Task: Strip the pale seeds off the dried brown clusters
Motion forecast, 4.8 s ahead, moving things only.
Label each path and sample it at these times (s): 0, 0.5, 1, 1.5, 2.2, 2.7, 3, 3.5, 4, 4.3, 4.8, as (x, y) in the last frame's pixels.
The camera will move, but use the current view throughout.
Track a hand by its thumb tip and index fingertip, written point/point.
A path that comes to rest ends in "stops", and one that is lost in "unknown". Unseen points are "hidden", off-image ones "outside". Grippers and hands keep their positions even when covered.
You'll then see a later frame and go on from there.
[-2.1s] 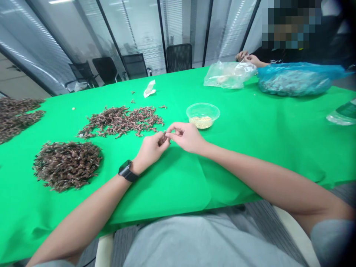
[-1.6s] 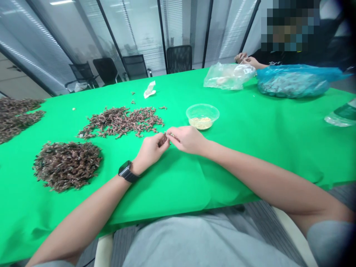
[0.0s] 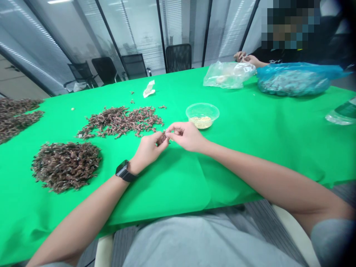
right hand: (167, 135)/(167, 137) (168, 136)/(169, 137) (168, 137)/(170, 139) (164, 136)/(170, 138) (168, 136)/(169, 139) (167, 135)/(170, 137) (167, 135)/(170, 138) (165, 135)/(177, 135) (166, 135)/(169, 136) stops

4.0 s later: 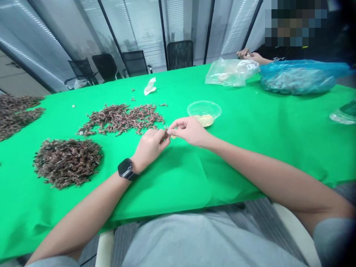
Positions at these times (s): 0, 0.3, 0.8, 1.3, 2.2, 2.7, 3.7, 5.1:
left hand: (169, 137)/(164, 143) (169, 137)/(163, 143) (168, 138)/(163, 144) (168, 137)/(163, 142) (167, 131)/(164, 138) (167, 133)/(165, 133) (162, 133)/(162, 133) (164, 134)/(163, 135)
right hand: (167, 133)/(170, 133) (168, 133)/(168, 133) (170, 135)/(169, 135) (169, 133)/(171, 136) (171, 126)/(174, 132) (165, 136)/(170, 138) (169, 136)/(171, 139) (170, 139)/(172, 142)

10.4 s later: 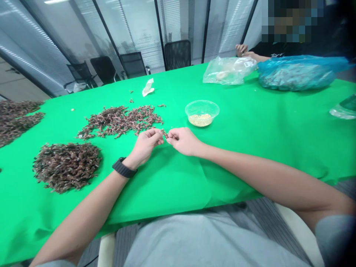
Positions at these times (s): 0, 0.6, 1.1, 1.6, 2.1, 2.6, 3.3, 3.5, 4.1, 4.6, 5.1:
left hand: (165, 134)/(163, 137) (165, 134)/(162, 137) (162, 130)/(163, 129) (162, 130)/(163, 128) (155, 128)/(156, 127) (157, 130)/(160, 131) (163, 133)/(162, 136) stops
right hand: (167, 141)/(171, 144) (167, 141)/(171, 145) (165, 141)/(169, 144) (162, 140)/(160, 142) (165, 136)/(167, 137) (167, 135)/(167, 136) (169, 136)/(167, 138) (168, 138)/(169, 141) (167, 138)/(169, 142) (167, 140)/(169, 144) (168, 141)/(171, 145)

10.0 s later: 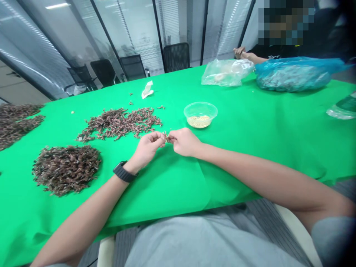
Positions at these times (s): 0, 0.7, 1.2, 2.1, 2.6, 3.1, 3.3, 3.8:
dried brown seed cluster: (168, 139) (167, 139) (148, 135) (6, 151) outside (40, 201) (43, 199) (44, 191)
left hand: (167, 139)/(165, 142) (165, 140)/(165, 130) (141, 138)/(146, 136) outside outside (36, 197)/(38, 199) (38, 196)/(40, 199) (43, 191)/(38, 200)
right hand: (173, 141)/(171, 144) (171, 141)/(170, 144) (166, 140)/(165, 137) (167, 140)/(166, 140) stops

